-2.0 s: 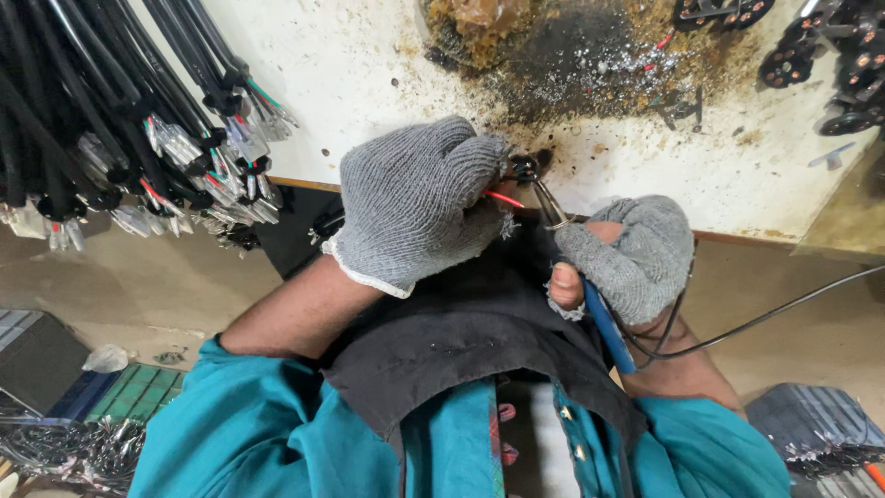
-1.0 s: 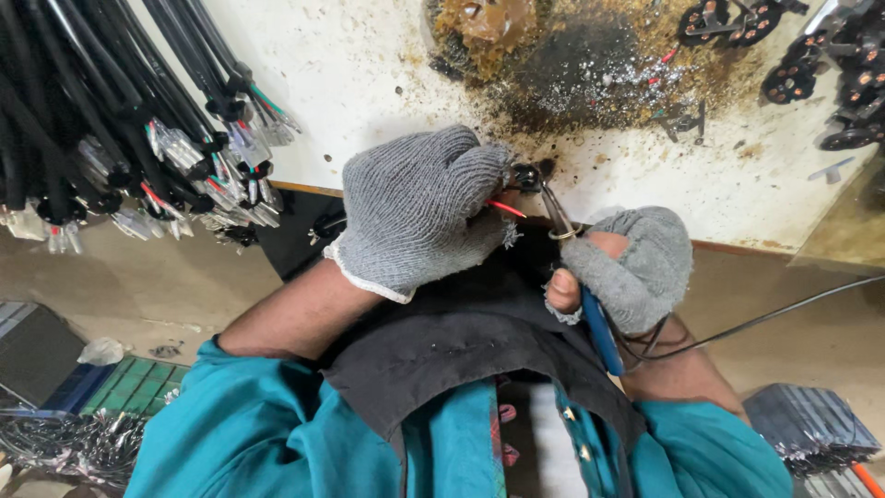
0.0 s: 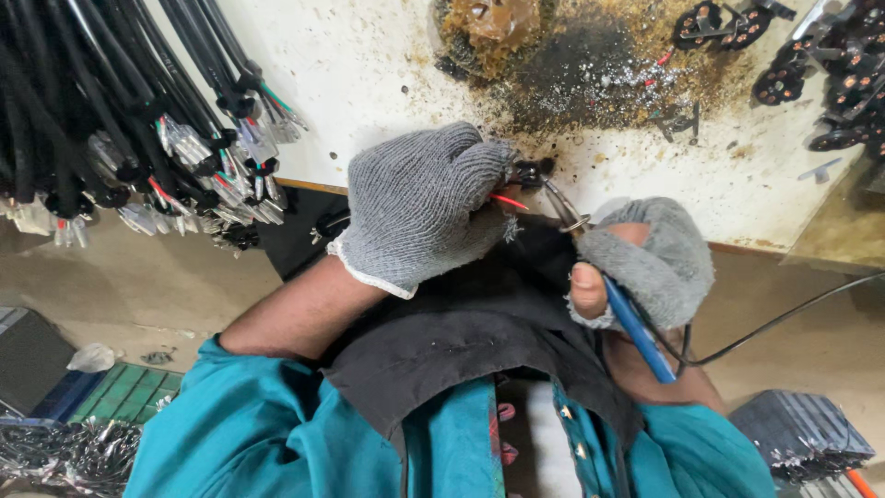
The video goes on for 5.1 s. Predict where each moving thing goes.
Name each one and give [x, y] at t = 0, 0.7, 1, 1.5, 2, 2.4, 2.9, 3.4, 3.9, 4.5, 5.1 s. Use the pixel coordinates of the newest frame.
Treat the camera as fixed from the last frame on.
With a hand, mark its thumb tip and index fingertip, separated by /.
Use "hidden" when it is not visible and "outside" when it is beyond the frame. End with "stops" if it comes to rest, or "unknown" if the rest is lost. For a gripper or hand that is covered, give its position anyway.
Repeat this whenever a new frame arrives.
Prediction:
blue-handled soldering iron: [608, 284] [609, 288] [649, 231] [604, 208] [608, 207] [596, 215] [601, 214] [620, 232] [591, 286] [588, 283] [613, 279]
right hand: [570, 279]/[586, 265] [565, 247]/[586, 235] [600, 220]/[596, 220] [588, 182]/[549, 170] [546, 196]/[545, 171] [541, 188]/[547, 164] [544, 191]/[543, 162] [547, 234]/[569, 193] [554, 265]/[566, 253] [552, 264]/[566, 247] [582, 247]/[606, 228]

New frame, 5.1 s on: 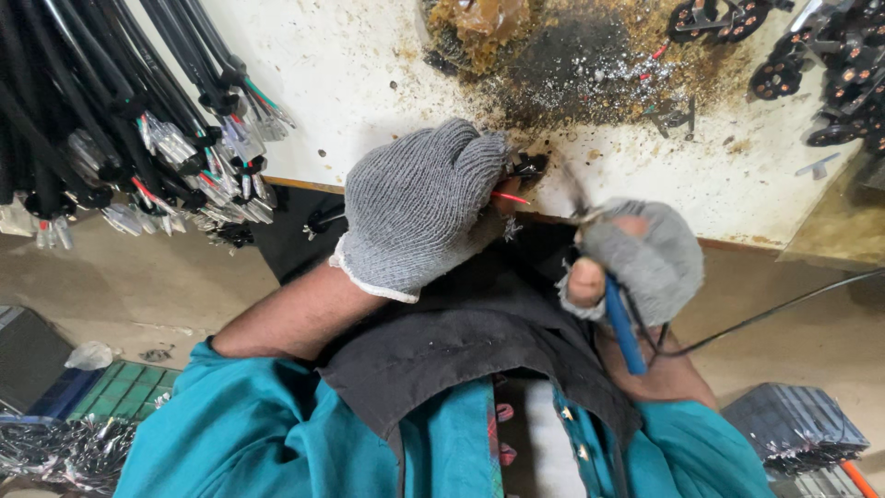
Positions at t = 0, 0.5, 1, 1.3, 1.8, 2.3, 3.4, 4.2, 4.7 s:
blue-handled soldering iron: [608, 277] [645, 190] [657, 221] [645, 208] [646, 206] [643, 232] [709, 212] [677, 225] [646, 248]
black cable with coloured wires: [501, 195] [501, 195] [499, 195] [498, 194] [489, 204] [511, 215] [352, 62] [367, 49] [436, 256]
black plug insert: [526, 166] [521, 163] [526, 165] [523, 163] [515, 164] [514, 148] outside outside [483, 200]
left hand: [505, 203]/[496, 159] [504, 209]/[499, 156] [500, 212]/[496, 160] [499, 211]/[494, 157] [492, 223]/[491, 163] [497, 229]/[498, 190] [397, 65]/[363, 70] [396, 58]/[368, 70] [469, 281]/[445, 262]
right hand: [577, 244]/[601, 225] [558, 186]/[621, 162] [563, 179]/[577, 164] [561, 175]/[580, 162] [541, 194]/[568, 163] [541, 234]/[550, 217] [593, 178]/[614, 174] [572, 192]/[597, 185] [543, 215]/[573, 184]

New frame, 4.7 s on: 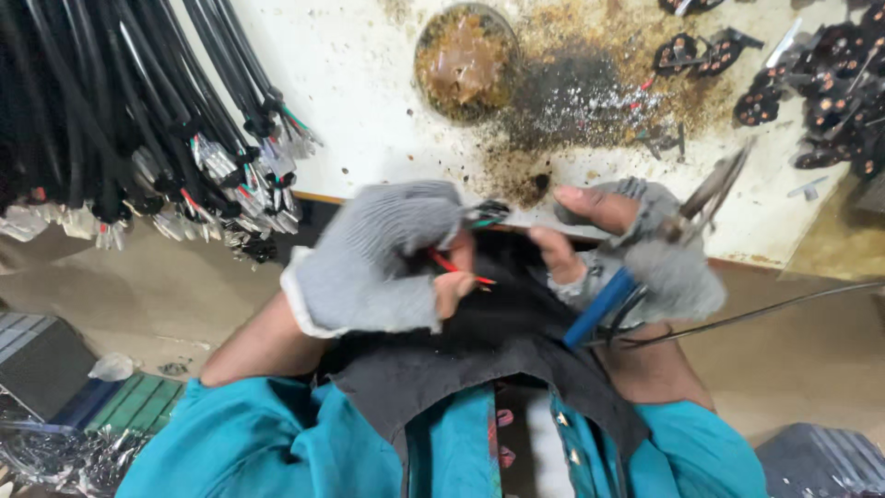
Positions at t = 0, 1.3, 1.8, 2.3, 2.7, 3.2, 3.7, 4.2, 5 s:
blue-handled soldering iron: [644, 263] [577, 233] [574, 297] [565, 296] [568, 297] [567, 296] [572, 300] [561, 298] [572, 310]
black cable with coloured wires: [445, 263] [505, 201] stops
black plug insert: [488, 213] [507, 186] stops
left hand: [475, 286]/[453, 269] [495, 212]/[491, 195] [494, 206]/[490, 191] [494, 212]/[490, 195] [494, 215]/[495, 191] [496, 212]/[493, 194] [503, 205]/[493, 190] [496, 211]/[490, 192] [494, 212]/[491, 191]
right hand: [547, 231]/[574, 202] [521, 211]/[536, 188] [525, 307]/[554, 255] [536, 278]/[540, 258] [539, 279]/[540, 258] [539, 279]/[542, 260] [534, 276]/[545, 266] [530, 286]/[538, 287] [529, 290]/[542, 275]

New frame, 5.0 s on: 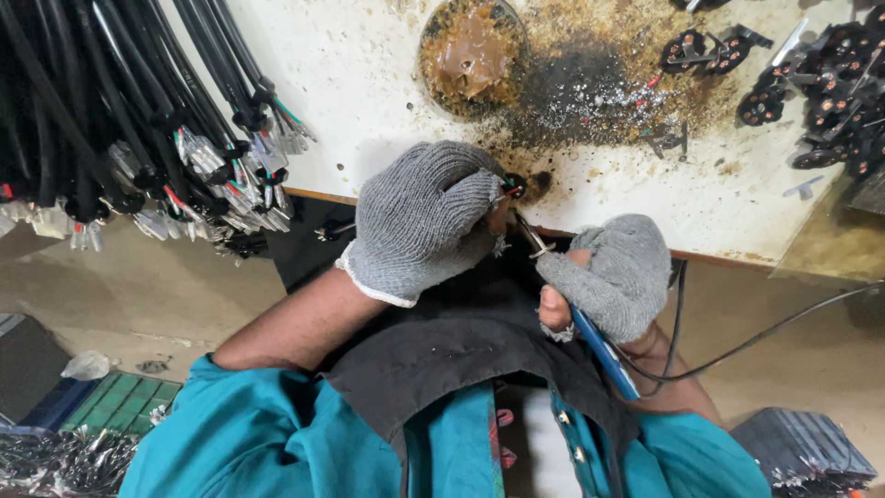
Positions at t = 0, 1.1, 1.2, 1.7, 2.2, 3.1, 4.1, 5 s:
blue-handled soldering iron: [574, 307] [808, 176] [758, 121] [682, 247] [695, 204] [605, 212] [585, 235] [614, 258]
black plug insert: [683, 51] [683, 51] [683, 51] [627, 165] [601, 160] [568, 159] [547, 177] [529, 190]
black plug insert: [729, 51] [729, 51] [715, 71] [665, 142] [662, 94] stops
right hand: [531, 287]/[544, 272] [700, 155]/[740, 122] [695, 74]/[732, 55] [642, 169]/[647, 181] [602, 179]/[701, 180] [565, 184]/[573, 178] [570, 197]/[573, 165] [564, 226]/[595, 210]

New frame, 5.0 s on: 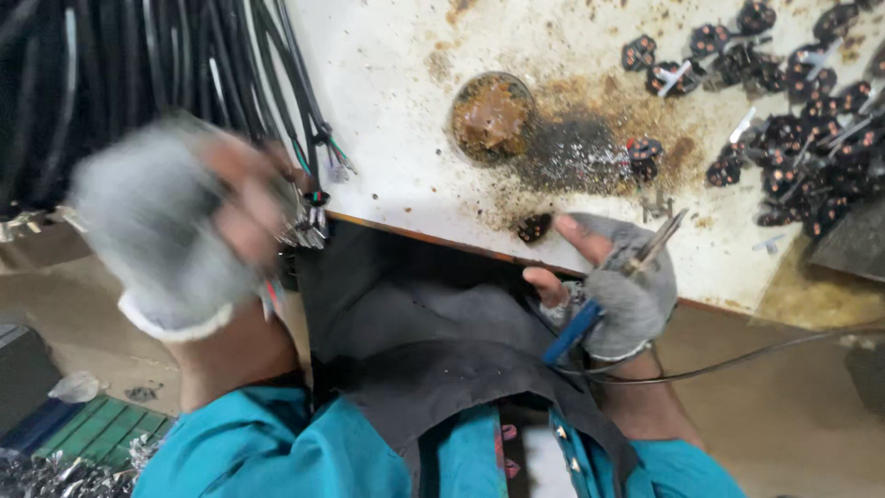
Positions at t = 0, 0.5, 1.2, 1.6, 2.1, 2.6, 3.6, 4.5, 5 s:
blue-handled soldering iron: [606, 293] [608, 301] [642, 325] [653, 302] [634, 293] [636, 300] [602, 275] [614, 310] [582, 335]
black cable with coloured wires: [272, 284] [510, 298] [524, 273] [500, 268] [497, 275] [504, 276] [403, 136] [497, 257] [502, 258]
left hand: [369, 238]/[352, 198] [495, 337]/[510, 284] [492, 298]/[502, 274] [508, 286]/[510, 236] [506, 291]/[501, 277] [504, 286]/[502, 274] [433, 141]/[413, 149] [500, 271]/[498, 246] [500, 270]/[499, 242]
right hand: [562, 262]/[590, 251] [537, 305]/[539, 292] [549, 289]/[564, 285] [553, 297]/[574, 291] [541, 290]/[558, 284] [526, 286]/[540, 280] [538, 242]/[558, 233] [572, 329]/[576, 282] [541, 330]/[556, 299]

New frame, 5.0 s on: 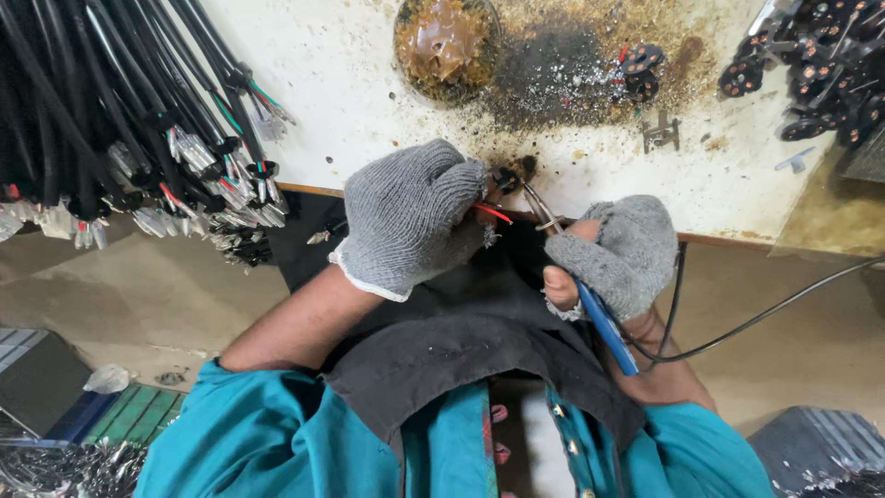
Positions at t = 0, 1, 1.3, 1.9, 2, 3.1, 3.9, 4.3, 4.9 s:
blue-handled soldering iron: [581, 284] [555, 281] [581, 283] [565, 286] [565, 284] [616, 206] [589, 221] [597, 218] [615, 213]
black plug insert: [507, 180] [499, 177] [503, 178] [500, 178] [501, 177] [504, 179] [499, 178] [489, 178] [486, 151]
left hand: [484, 222]/[478, 191] [485, 210]/[486, 177] [485, 212]/[481, 187] [488, 212]/[488, 175] [486, 213]/[487, 178] [486, 211]/[483, 182] [492, 208]/[481, 181] [479, 225]/[465, 194] [481, 225]/[472, 212]
right hand: [536, 283]/[549, 248] [537, 257]/[531, 237] [546, 263]/[550, 241] [538, 264]/[544, 265] [533, 256]/[545, 262] [546, 201]/[603, 168] [507, 199]/[512, 200] [515, 205]/[515, 202] [519, 216]/[592, 196]

